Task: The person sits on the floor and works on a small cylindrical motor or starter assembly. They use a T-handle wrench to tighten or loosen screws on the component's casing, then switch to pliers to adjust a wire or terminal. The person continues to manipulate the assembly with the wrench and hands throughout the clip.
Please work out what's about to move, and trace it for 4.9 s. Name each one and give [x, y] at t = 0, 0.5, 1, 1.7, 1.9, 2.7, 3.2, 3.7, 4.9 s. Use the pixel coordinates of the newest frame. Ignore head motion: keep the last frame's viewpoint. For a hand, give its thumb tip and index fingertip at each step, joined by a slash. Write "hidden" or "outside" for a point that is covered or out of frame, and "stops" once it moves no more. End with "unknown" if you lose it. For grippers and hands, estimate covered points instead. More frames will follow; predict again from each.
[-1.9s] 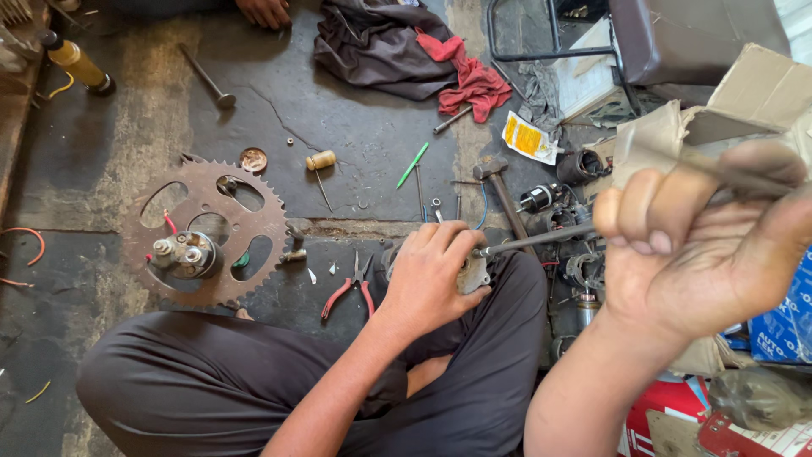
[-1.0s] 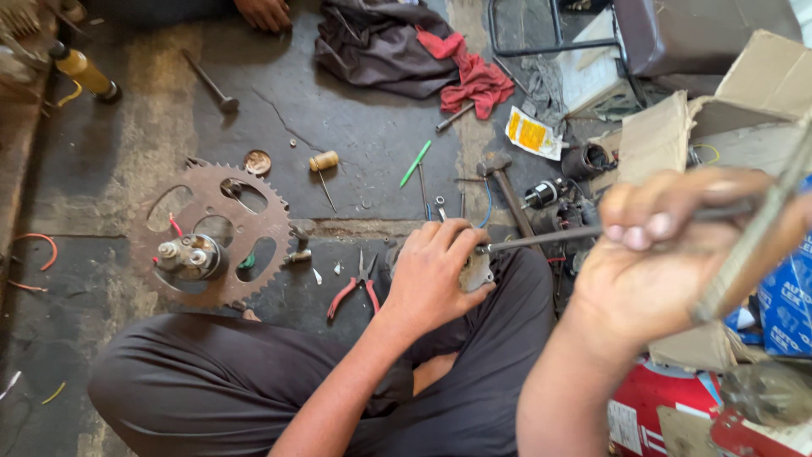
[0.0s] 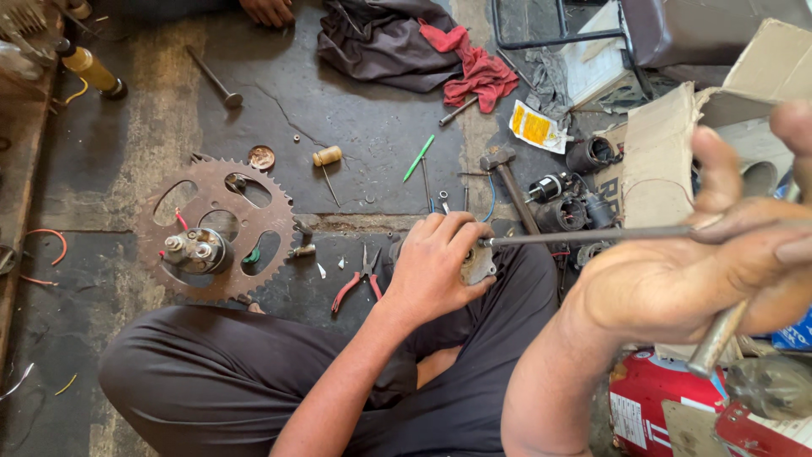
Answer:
metal T-handle wrench: [609, 234] [591, 226] [588, 221] [591, 210] [589, 216] [592, 224] [604, 215] [635, 263] [569, 261]
left hand: [487, 282]/[486, 232] [480, 283]/[486, 229] [475, 290]/[491, 240] [482, 286]/[487, 231] [481, 288]/[484, 236] [479, 280]/[482, 236] [481, 267]/[484, 238] [482, 266]/[484, 241] [475, 296]/[473, 214]
right hand: [799, 244]/[707, 219] [604, 215]/[658, 238] [789, 215]/[658, 194] [635, 202]/[640, 194] [647, 197]/[620, 180] [637, 204]/[590, 195] [637, 208]/[660, 187] outside/[732, 261] [749, 300]/[709, 224]

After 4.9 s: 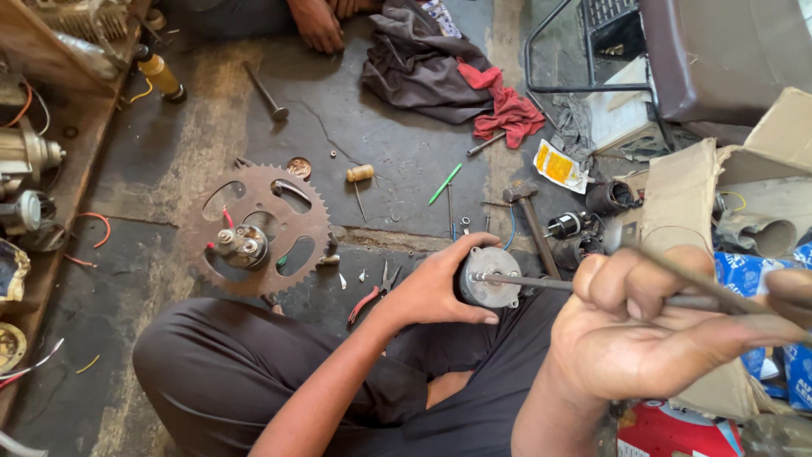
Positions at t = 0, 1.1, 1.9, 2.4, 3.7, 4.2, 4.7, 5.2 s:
metal T-handle wrench: [596, 289] [570, 268] [594, 258] [600, 221] [603, 246] [671, 266] [617, 270] [639, 251]
left hand: [492, 321]/[495, 240] [503, 315]/[494, 241] [500, 314]/[493, 240] [497, 312]/[491, 240] [497, 314]/[490, 240] [504, 313]/[495, 237] [511, 317]/[500, 238] [513, 323]/[502, 239]
right hand: [773, 340]/[735, 266] [780, 194]/[683, 271] [627, 246]/[681, 160] [764, 238]/[724, 186] outside/[728, 240] outside/[780, 242] outside/[763, 207] outside/[772, 233]

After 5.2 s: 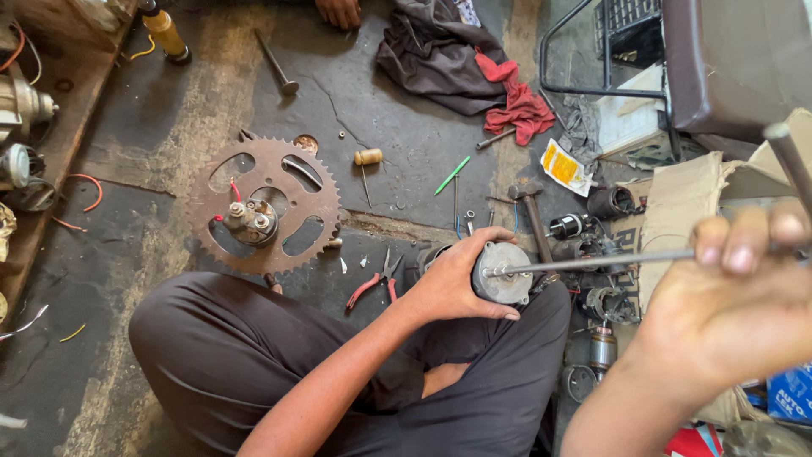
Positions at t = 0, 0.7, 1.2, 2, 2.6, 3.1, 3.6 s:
metal T-handle wrench: [647, 256] [613, 287] [601, 265] [669, 340] [507, 361] [503, 363] [511, 362]
cylindrical starter motor with grey end cap: [497, 273] [495, 275] [490, 273] [487, 267] [487, 254] [473, 266] [473, 266]
left hand: [514, 319]/[509, 235] [505, 312]/[502, 237] [502, 312]/[500, 240] [494, 293]/[481, 225] [492, 267]/[485, 252] [385, 209]/[375, 205] [395, 201]/[387, 197]
right hand: outside/[783, 248] outside/[769, 276] [784, 301]/[696, 216] [697, 333]/[668, 337] [500, 353]/[495, 356] [511, 352]/[487, 350] [517, 351]/[496, 346]

